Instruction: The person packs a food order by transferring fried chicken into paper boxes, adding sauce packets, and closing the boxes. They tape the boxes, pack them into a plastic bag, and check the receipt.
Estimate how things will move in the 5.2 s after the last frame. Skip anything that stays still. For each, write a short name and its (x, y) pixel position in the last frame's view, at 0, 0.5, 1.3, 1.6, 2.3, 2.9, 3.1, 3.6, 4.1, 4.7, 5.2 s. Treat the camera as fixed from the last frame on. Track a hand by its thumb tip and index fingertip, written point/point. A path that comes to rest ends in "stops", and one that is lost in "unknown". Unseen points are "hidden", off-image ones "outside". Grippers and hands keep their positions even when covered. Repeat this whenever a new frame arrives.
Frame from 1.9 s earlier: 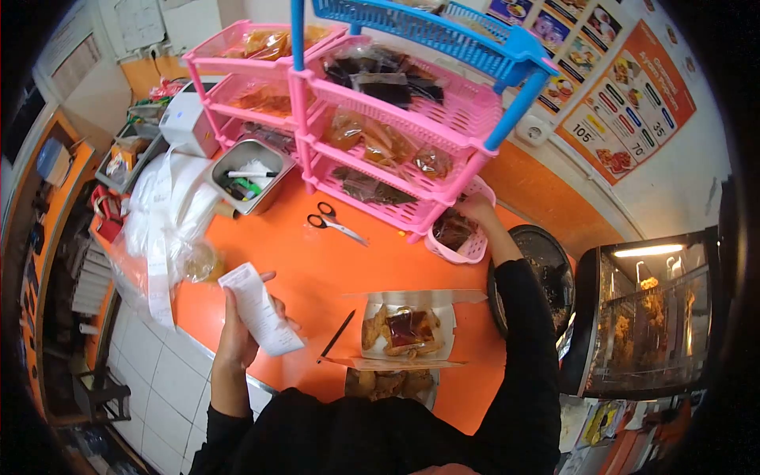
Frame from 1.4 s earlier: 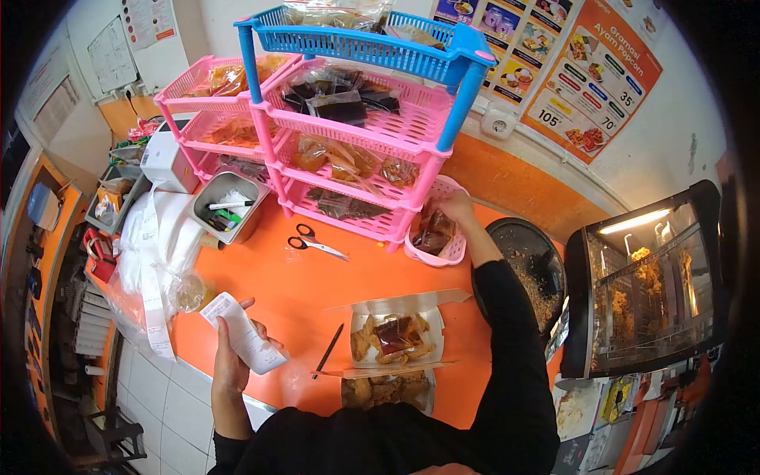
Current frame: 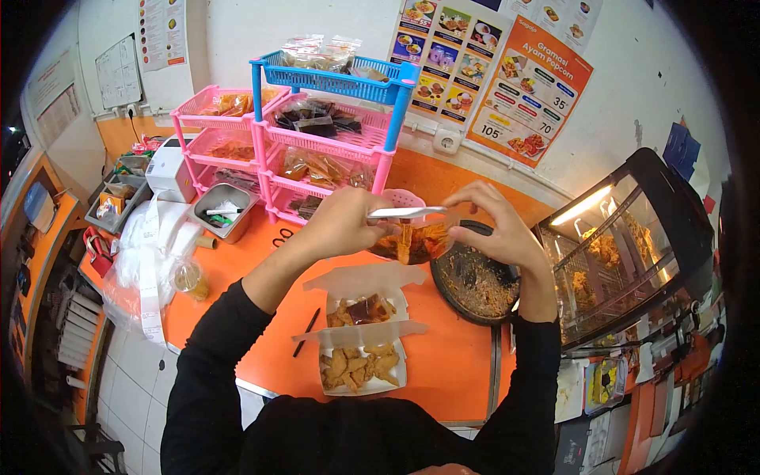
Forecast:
white paper receipt: (406, 213) (406, 218) (416, 167) (410, 151) (429, 189) (216, 404) (230, 392) (265, 408) (155, 397) (75, 301) (90, 214)
bunch of sauce packets: (410, 241) (393, 246) (392, 219) (390, 205) (397, 229) stops
dark red sauce packet: hidden hidden (436, 246) (428, 256) (437, 358) (354, 367) stops
amber sauce packet: hidden hidden hidden hidden hidden (412, 289) (412, 289) (443, 262) hidden hidden hidden
orange sauce packet: hidden hidden hidden hidden hidden hidden hidden hidden hidden (232, 101) (209, 71)
left hand: (391, 230)/(389, 223) (375, 234)/(384, 229) (401, 194)/(396, 189) (401, 175)/(395, 172) (421, 204)/(415, 196) (198, 381)/(210, 388) (209, 373)/(224, 383) (244, 384)/(253, 384) (142, 384)/(146, 384) (80, 288)/(81, 287) (102, 204)/(100, 202)
right hand: (452, 227)/(452, 214) (413, 238)/(411, 228) (435, 262)/(434, 258) (443, 286)/(442, 283) (454, 351)/(457, 351) (425, 308)/(428, 301) (416, 304)/(418, 299) (456, 244)/(459, 242) (400, 116)/(405, 92) (226, 95)/(223, 94) (210, 60)/(210, 57)

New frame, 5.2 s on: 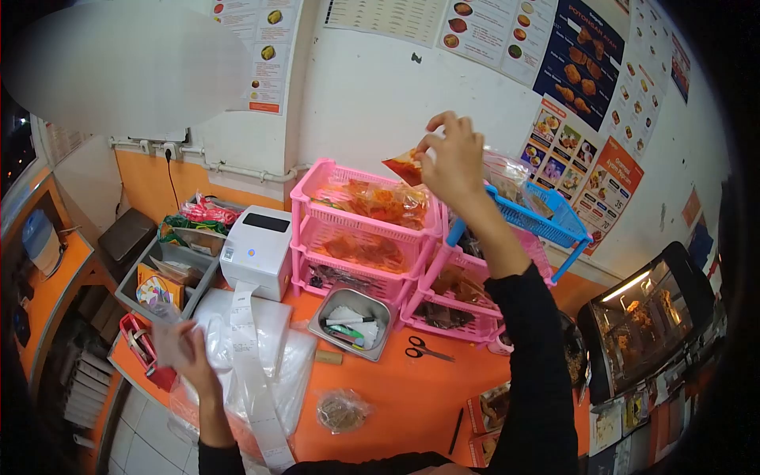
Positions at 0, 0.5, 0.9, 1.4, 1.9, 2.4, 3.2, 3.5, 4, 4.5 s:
white paper receipt: (175, 344) (210, 343) (178, 371) (164, 397) (207, 401) (407, 420) (396, 437) stops
orange sauce packet: (406, 167) (514, 374) (502, 411) stops
orange sauce packet: hidden hidden hidden (398, 200) (500, 264) (528, 451) (512, 447) stops
black pen: (456, 431) (456, 431) (456, 431) (456, 431) (456, 431) (456, 431) (444, 425) (423, 436) (416, 443) (411, 433)
left hand: (197, 330)/(191, 325) (248, 342)/(243, 335) (209, 366)/(206, 362) (173, 395)/(174, 388) (220, 416)/(187, 391) (409, 432)/(403, 407) (403, 464)/(388, 416) (401, 465)/(385, 415) unknown
right hand: (422, 157)/(425, 153) (527, 355)/(526, 353) (525, 363)/(520, 360) (397, 191)/(395, 188) (529, 255)/(531, 252) (545, 440)/(547, 439) (441, 442)/(438, 423) (426, 436)/(417, 434) (406, 438)/(402, 439) (411, 431)/(414, 422)

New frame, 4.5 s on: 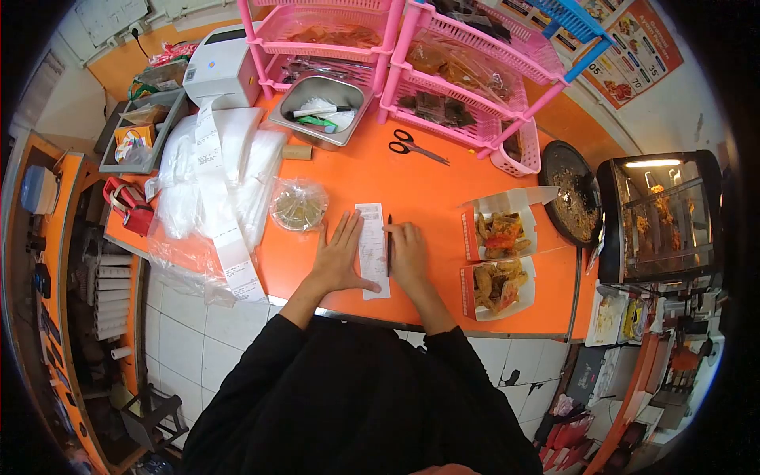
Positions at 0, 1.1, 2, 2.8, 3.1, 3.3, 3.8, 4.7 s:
black pen: (389, 246) (351, 232) stops
printed paper food box: (500, 287) (502, 279) (476, 281) (483, 305) (466, 302) stops
left hand: (375, 293)/(357, 219) (502, 246)/(491, 232) (452, 320)/(460, 304) (475, 307)/(455, 279) (446, 332)/(451, 294) (436, 330)/(449, 306) (495, 221)/(490, 209) (514, 165)/(504, 165)
right hand: (389, 243)/(391, 230) (552, 248)/(537, 235) (499, 311)/(498, 290) (527, 306)/(517, 290) (491, 332)/(497, 307) (492, 328)/(495, 309) (546, 208)/(562, 188) (544, 187)/(539, 183)

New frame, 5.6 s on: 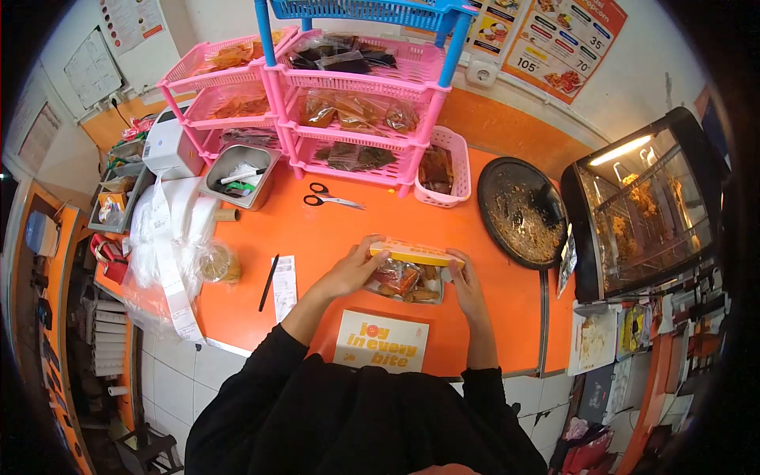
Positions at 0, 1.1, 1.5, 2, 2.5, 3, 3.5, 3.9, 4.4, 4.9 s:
long white label strip: (166, 264) (166, 264) (166, 264) (166, 264) (175, 287) (145, 304) (139, 298) (133, 297) (153, 307) (133, 304)
left hand: (386, 256)/(382, 240) (376, 282)/(371, 253) (371, 292)/(380, 266) (233, 311)/(210, 303) (188, 346)/(192, 339) (87, 244)/(96, 238) (79, 227)/(90, 220) (69, 210)/(80, 205) (127, 335)/(154, 336) (138, 343)/(154, 341)
right hand: (449, 264)/(448, 252) (417, 300)/(440, 263) (435, 299)/(439, 275) (429, 299)/(422, 286) (214, 374)/(221, 370) (160, 384)/(162, 382) (155, 384)/(159, 384) (154, 387)/(156, 385) (153, 350)/(159, 335) (155, 364)/(151, 355)

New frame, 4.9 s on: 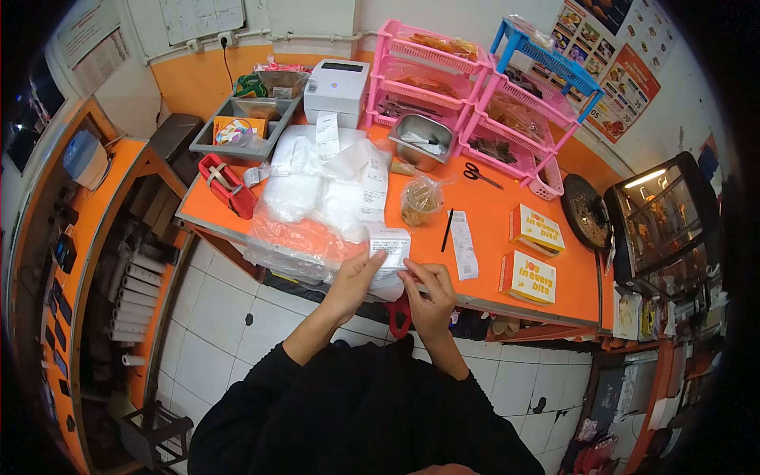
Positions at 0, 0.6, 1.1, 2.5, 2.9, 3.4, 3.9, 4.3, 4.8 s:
long white label strip: (375, 208) (377, 212) (380, 221) (407, 241) (413, 248) (390, 259) (350, 203) stops
small white printed sticker: (389, 249) (396, 281) (429, 235) (458, 266) (469, 265) (477, 286) (520, 287) (543, 247) (539, 252)
small white printed sticker: hidden hidden (398, 274) (446, 302) (452, 306) (480, 323) (523, 309) (541, 305) (534, 298)
left hand: (380, 252)/(396, 253) (379, 249)/(393, 251) (394, 283)/(401, 267) (437, 285)/(440, 298) (438, 288)/(445, 301) (401, 309)/(388, 309) (526, 303)/(525, 285) (532, 301)/(552, 275) (520, 296)/(542, 276)
right hand: (402, 277)/(408, 263) (398, 295)/(401, 289) (416, 279)/(444, 247) (454, 297)/(471, 266) (456, 306)/(476, 263) (477, 325)/(487, 278) (547, 297)/(552, 284) (552, 304)/(550, 303) (542, 292)/(559, 285)

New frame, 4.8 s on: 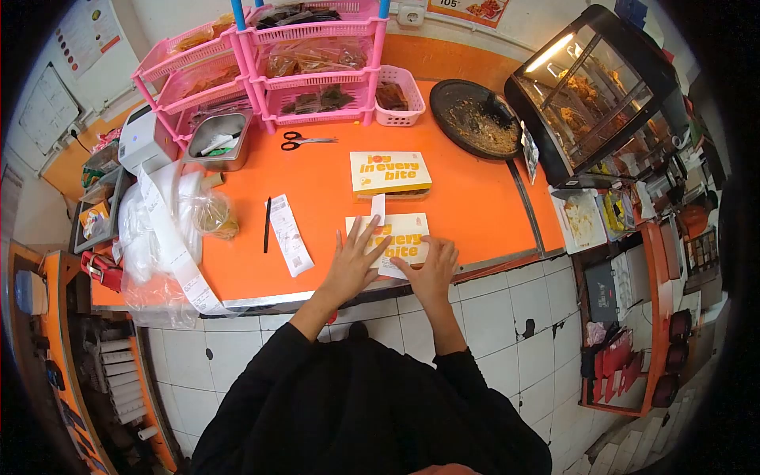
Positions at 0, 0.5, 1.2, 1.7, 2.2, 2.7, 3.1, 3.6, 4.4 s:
printed paper food box: (389, 173) (389, 173) (389, 173) (389, 173) (389, 173) (389, 173) (389, 173) (387, 173) (382, 199)
small white printed sticker: (378, 208) (378, 207) (373, 206) (433, 190) (432, 158) (405, 189) (393, 193) (396, 184) hidden
left hand: (373, 271)/(390, 238) (372, 270)/(392, 237) (391, 279)/(394, 235) (421, 206)/(409, 161) (403, 200)/(416, 174) (386, 196)/(404, 162) (384, 201)/(395, 154) (394, 201)/(395, 155) (374, 271)/(336, 213)
right hand: (401, 258)/(425, 240) (404, 262)/(420, 232) (400, 269)/(416, 231) (430, 189)/(426, 186) (417, 184)/(433, 153) (409, 186)/(416, 179) (394, 188)/(420, 179) (398, 195)/(406, 154) (407, 228)/(380, 169)

